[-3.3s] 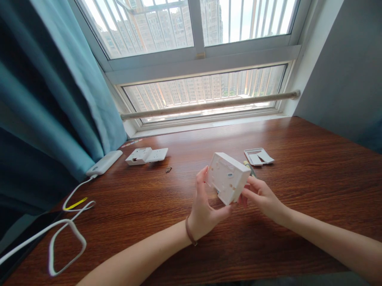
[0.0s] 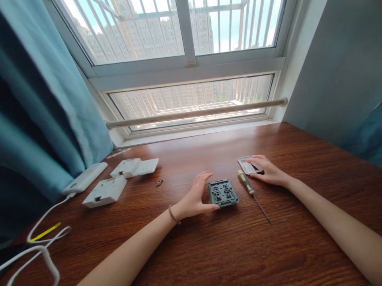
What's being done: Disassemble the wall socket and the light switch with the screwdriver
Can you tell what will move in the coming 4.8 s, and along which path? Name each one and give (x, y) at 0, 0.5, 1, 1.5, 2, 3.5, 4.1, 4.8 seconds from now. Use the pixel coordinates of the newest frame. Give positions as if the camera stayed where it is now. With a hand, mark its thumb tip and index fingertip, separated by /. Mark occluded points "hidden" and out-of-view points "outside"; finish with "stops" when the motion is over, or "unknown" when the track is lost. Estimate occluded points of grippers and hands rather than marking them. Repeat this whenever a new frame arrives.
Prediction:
white switch rocker: (248, 167) (222, 186) (217, 192) (217, 193) (218, 195) (218, 196) (216, 194) (216, 192)
left hand: (218, 209)/(215, 175) (220, 214)/(217, 179) (216, 190)/(212, 187) (219, 192)/(213, 190) (220, 194)/(219, 187) (218, 191)/(217, 188) (219, 194)/(213, 183) (219, 195)/(212, 182)
right hand: (252, 176)/(246, 163) (226, 200)/(222, 169) (220, 205)/(216, 180) (223, 194)/(225, 179) (224, 196)/(228, 174) (224, 197)/(228, 176) (228, 194)/(227, 176) (227, 193)/(227, 176)

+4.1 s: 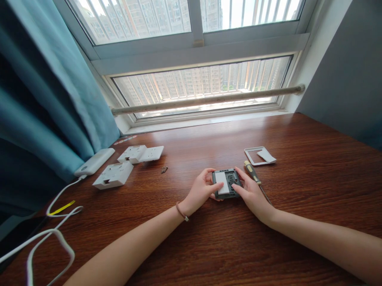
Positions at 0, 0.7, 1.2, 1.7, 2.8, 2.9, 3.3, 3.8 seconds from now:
white switch rocker: (266, 155) (266, 155) (266, 155) (265, 154) (228, 182) (227, 181) (233, 176) (232, 179)
left hand: (224, 183)/(218, 172) (225, 184)/(217, 171) (217, 178)/(211, 168) (223, 188)/(219, 169) (231, 195)/(222, 175) (231, 195)/(223, 175) (232, 195)/(218, 165) (232, 198)/(220, 168)
right hand: (233, 184)/(233, 166) (232, 183)/(233, 166) (243, 169)/(241, 154) (265, 156)/(272, 152) (232, 190)/(232, 182) (231, 191)/(231, 183) (236, 178)/(235, 179) (234, 182)/(236, 179)

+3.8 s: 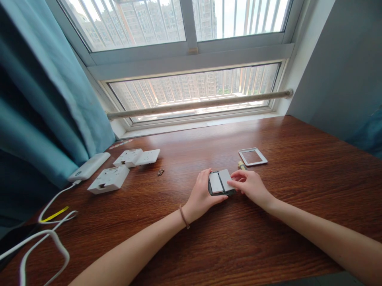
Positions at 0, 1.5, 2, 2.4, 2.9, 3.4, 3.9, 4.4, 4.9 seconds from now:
dark grey switch mechanism plate: (221, 184) (215, 190) (215, 187) (222, 181) stops
white switch rocker: (215, 182) (210, 191) (210, 188) (216, 181) stops
white switch rocker: (226, 180) (220, 189) (221, 186) (226, 180) stops
left hand: (226, 198)/(215, 170) (221, 184)/(220, 177) (219, 181)/(217, 174) (224, 202)/(214, 166) (222, 202)/(214, 170) stops
right hand: (228, 182)/(230, 180) (222, 193)/(225, 190) (223, 189)/(225, 187) (227, 181)/(229, 182) (227, 183)/(228, 180) (228, 179)/(227, 180) (228, 181)/(226, 182) (227, 181)/(227, 183) (229, 179)/(229, 185)

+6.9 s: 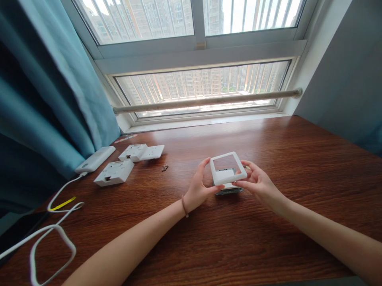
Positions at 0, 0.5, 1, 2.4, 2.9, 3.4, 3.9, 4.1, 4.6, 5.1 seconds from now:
white square switch frame: (228, 168) (228, 170) (227, 178) (227, 180) (227, 180) (227, 181) (227, 181) (227, 175) (228, 172) (227, 177)
left hand: (222, 186)/(210, 159) (221, 187)/(212, 159) (222, 196)/(216, 167) (221, 201)/(217, 170) (221, 202)/(216, 169) (221, 200)/(218, 170) (220, 202)/(218, 174) (222, 195)/(217, 165) (220, 184)/(215, 156) (216, 175)/(219, 167)
right hand: (236, 183)/(238, 164) (240, 173)/(234, 161) (236, 177)/(234, 179) (236, 179)/(233, 180) (237, 179)/(235, 181) (237, 180)/(233, 180) (234, 180)/(231, 176) (236, 177)/(232, 171) (240, 173)/(236, 166) (239, 175)/(236, 174)

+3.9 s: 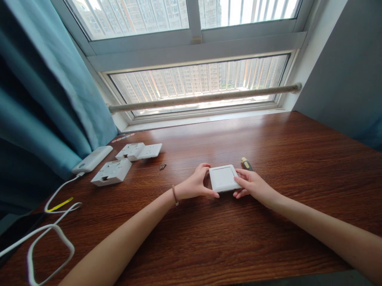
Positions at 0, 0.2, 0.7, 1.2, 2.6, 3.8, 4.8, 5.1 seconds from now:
white switch rocker: (219, 177) (219, 172) (219, 168) (219, 174) (203, 158) (136, 170) stops
white switch rocker: (229, 176) (229, 171) (230, 167) (230, 173) (213, 160) (146, 170) stops
white square switch frame: (225, 179) (225, 173) (225, 169) (225, 174) (208, 160) (141, 172) stops
left hand: (218, 199)/(216, 172) (219, 193)/(215, 162) (218, 181)/(212, 153) (214, 172)/(217, 164) (200, 167)/(200, 160) (130, 178)/(127, 175) (124, 183)/(125, 180) (125, 179)/(127, 174)
right hand: (232, 178)/(229, 173) (234, 174)/(230, 168) (238, 170)/(234, 163) (236, 173)/(234, 171) (235, 174)/(233, 169) (231, 181)/(229, 175) stops

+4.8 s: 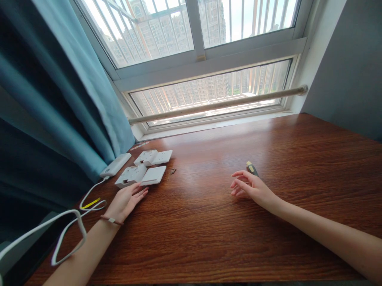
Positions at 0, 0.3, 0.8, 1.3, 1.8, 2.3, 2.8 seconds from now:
yellow and grey screwdriver: (253, 170) (253, 170) (253, 170) (247, 170) (210, 187) (176, 170) (175, 171)
left hand: (141, 185)/(142, 183) (142, 182)/(144, 178) (148, 192)/(141, 186) (209, 191)/(215, 178) (213, 203)/(212, 200) (180, 177)/(176, 180) (180, 177)/(176, 181)
right hand: (235, 180)/(235, 178) (235, 182)/(233, 179) (241, 175)/(242, 176) (250, 174)/(248, 172) (235, 208)/(218, 202) (233, 201)/(222, 192) (233, 200)/(224, 189)

